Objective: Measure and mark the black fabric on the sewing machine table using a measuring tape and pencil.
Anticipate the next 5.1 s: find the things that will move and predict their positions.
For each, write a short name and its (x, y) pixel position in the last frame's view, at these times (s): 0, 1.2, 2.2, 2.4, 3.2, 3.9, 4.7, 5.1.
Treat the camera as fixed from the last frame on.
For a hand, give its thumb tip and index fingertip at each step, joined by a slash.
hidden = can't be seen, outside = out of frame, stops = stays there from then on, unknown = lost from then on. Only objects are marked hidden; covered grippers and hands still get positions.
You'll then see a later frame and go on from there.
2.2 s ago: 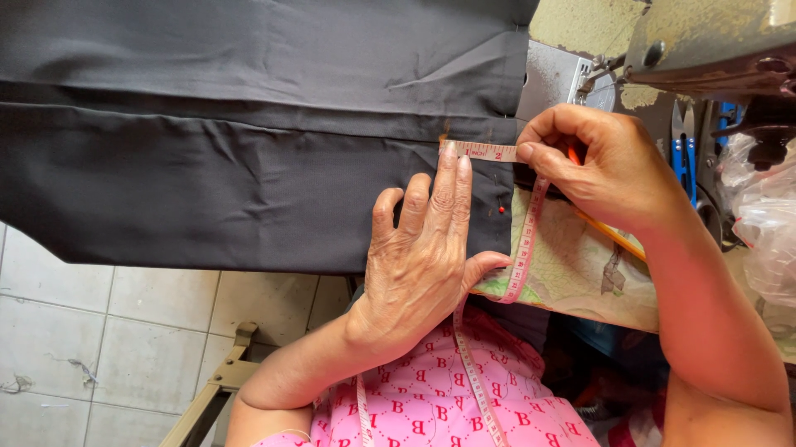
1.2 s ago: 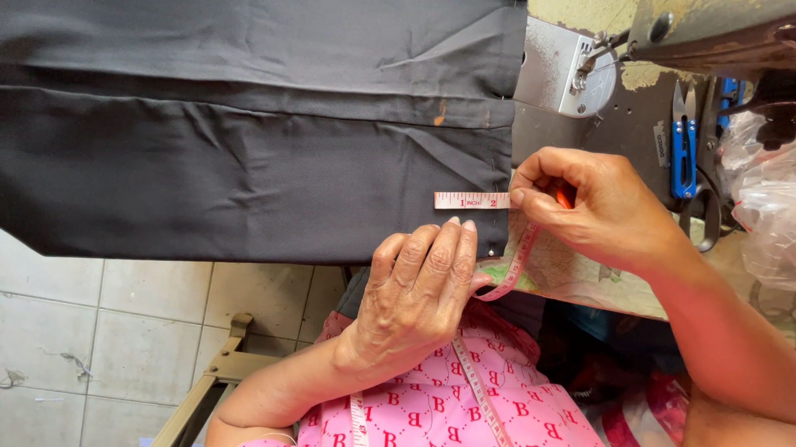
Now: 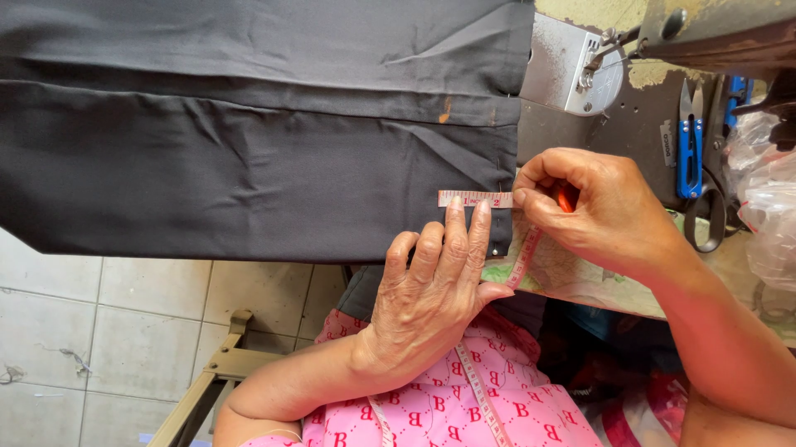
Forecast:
pink measuring tape: (529, 246) (526, 259) (524, 268) (521, 271) (534, 242) (545, 258) (542, 273) (539, 274)
orange tailor's chalk: (565, 199) (522, 188) (512, 188) (512, 185) (589, 195) (583, 210) (573, 231) (570, 230)
left hand: (518, 287)/(483, 205) (514, 282)/(479, 209) (514, 283)/(481, 207) (520, 278)/(481, 207) (519, 282)/(483, 202) (513, 292)/(482, 226) (492, 289)/(487, 248) (495, 290)/(481, 240)
right hand: (527, 198)/(525, 207) (510, 194)/(525, 172) (504, 189)/(502, 181) (505, 185)/(502, 178) (530, 193)/(529, 179) (526, 211)/(533, 225) (526, 232)/(531, 245) (528, 232)/(526, 245)

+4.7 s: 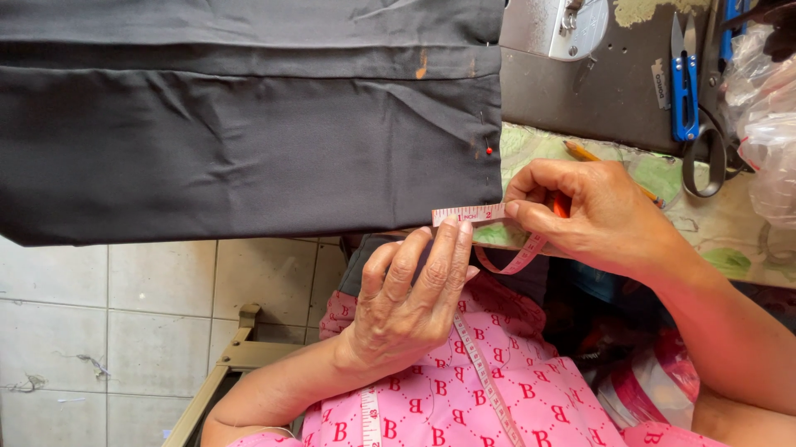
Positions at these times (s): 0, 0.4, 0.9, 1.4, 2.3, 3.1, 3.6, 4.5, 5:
pink measuring tape: (529, 251) (525, 252) (533, 244) (519, 259) (503, 262) (541, 250) (557, 243) (514, 211) (498, 211)
orange tailor's chalk: (560, 205) (556, 204) (573, 187) (516, 196) (500, 195) (586, 207) hidden hidden hidden
left hand: (477, 271)/(468, 230) (480, 272)/(463, 222) (487, 271)/(467, 219) (486, 265)/(470, 218) (484, 263)/(467, 220) (494, 274)/(470, 225) (449, 233)/(440, 166) (292, 100)/outside (300, 96)/(229, 14)
right hand: (511, 210)/(518, 222) (513, 209)/(512, 223) (517, 189)/(527, 170) (502, 203)/(508, 181) (484, 198)/(493, 192) (525, 220)/(523, 202) (556, 200)/(553, 203) (534, 105)/(538, 120) (539, 114)/(545, 125)

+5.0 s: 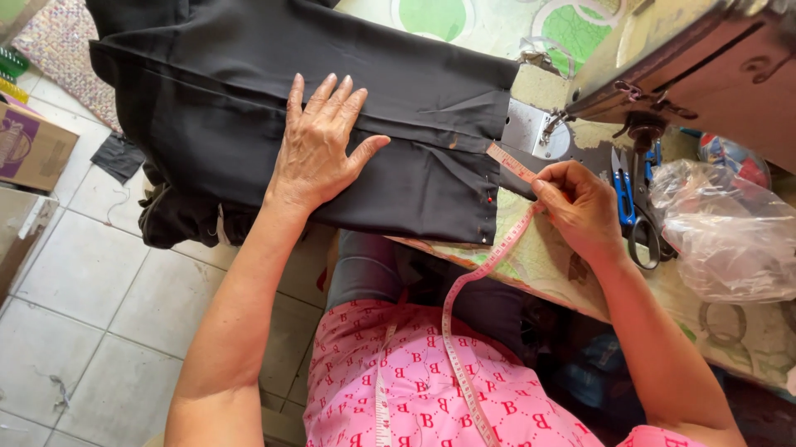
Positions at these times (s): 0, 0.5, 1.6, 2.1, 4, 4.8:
pink measuring tape: (504, 248) (504, 234) (489, 336) (449, 296) (491, 309) (481, 313)
orange tailor's chalk: hidden hidden hidden (530, 298) hidden (525, 242)
black fabric: (292, 118) (292, 118) (354, 170) (354, 157) (367, 122) (367, 122)
left hand: (388, 140)/(362, 92) (381, 131)/(358, 85) (378, 149)/(382, 105) (372, 150)/(385, 113) (465, 191)/(481, 167) (473, 246)/(490, 211)
right hand: (536, 183)/(540, 189) (533, 172)/(536, 175) (557, 304)/(558, 301) (521, 276)/(523, 275) (508, 221)/(504, 223) (503, 230)/(500, 229)

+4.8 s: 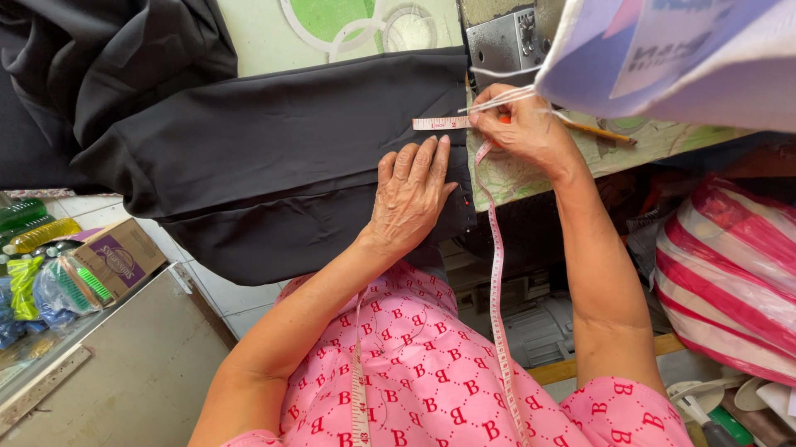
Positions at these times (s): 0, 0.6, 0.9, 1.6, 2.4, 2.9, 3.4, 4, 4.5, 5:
pink measuring tape: (494, 223) (479, 228) (475, 229) (478, 228) (480, 231) (479, 228) (480, 220) (477, 202) stops
orange tailor's chalk: (504, 119) (520, 144) (522, 142) (512, 148) (506, 146) (505, 145) (508, 134) (501, 102) stops
left hand: (452, 175)/(446, 141) (419, 198)/(418, 172) (430, 202)/(430, 173) (430, 201)/(437, 171) (438, 203)/(438, 166) (452, 196)/(453, 154) (450, 195)/(447, 149) (468, 169)/(448, 113) stops
right hand: (473, 122)/(470, 119) (487, 148)/(484, 147) (493, 145)/(490, 139) (483, 149)/(481, 146) (479, 148)/(477, 144) (476, 148)/(473, 144) (478, 137)/(476, 131) (468, 102)/(471, 104) (470, 102)/(472, 104) (473, 96)/(473, 95)

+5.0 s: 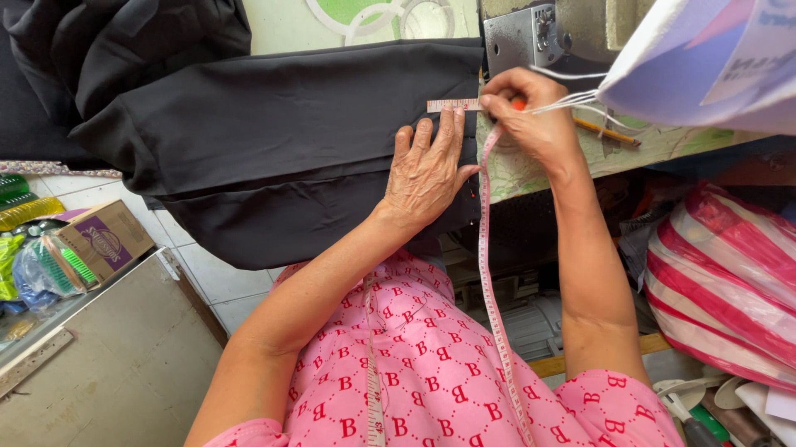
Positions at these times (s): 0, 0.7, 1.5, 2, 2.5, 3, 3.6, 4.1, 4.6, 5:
pink measuring tape: (485, 205) (484, 207) (483, 208) (483, 208) (487, 204) (489, 206) (489, 202) (487, 189) stops
orange tailor's chalk: (517, 104) (474, 92) (469, 93) (469, 92) (492, 100) (512, 107) (518, 99) (508, 72) stops
left hand: (477, 167)/(461, 110) (475, 166)/(456, 110) (473, 167)/(455, 110) (472, 167)/(457, 110) (476, 165)/(460, 110) (477, 160)/(459, 113) (433, 94)/(460, 61) (443, 66)/(456, 71) (444, 52)/(451, 62) (433, 52)/(444, 57)
right hand: (488, 99)/(488, 97) (469, 89)/(470, 85) (469, 94)/(468, 86) (468, 92)/(470, 86) (520, 76)/(533, 83) (484, 109)/(493, 109) (491, 92)/(488, 97) (483, 66)/(485, 70) stops

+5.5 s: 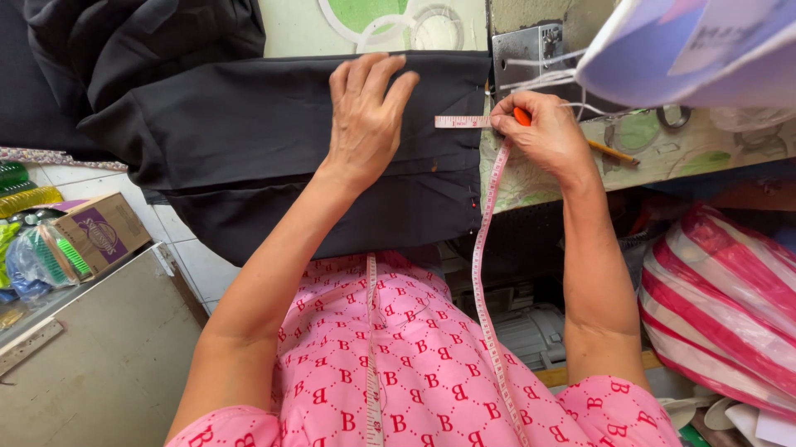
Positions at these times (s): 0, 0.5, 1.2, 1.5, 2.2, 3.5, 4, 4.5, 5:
pink measuring tape: (489, 211) (479, 230) (473, 234) (472, 234) (469, 236) (490, 195) (487, 182) stops
orange tailor's chalk: (522, 117) (520, 146) (516, 154) (516, 154) (514, 153) (521, 99) (517, 68) (511, 69) (510, 69)
left hand: (389, 83)/(411, 79) (405, 187)/(413, 180) (438, 212)/(435, 168) (438, 213)/(440, 168) (438, 212)/(437, 165) (451, 180)/(439, 132) (466, 128)/(455, 73) (468, 131)/(457, 69) (470, 130)/(462, 69)
right hand: (495, 117)/(493, 125) (491, 155)/(492, 154) (491, 162)/(490, 156) (491, 161)/(491, 155) (488, 161)/(489, 157) (497, 91)/(493, 95) (497, 58)/(495, 63) stops

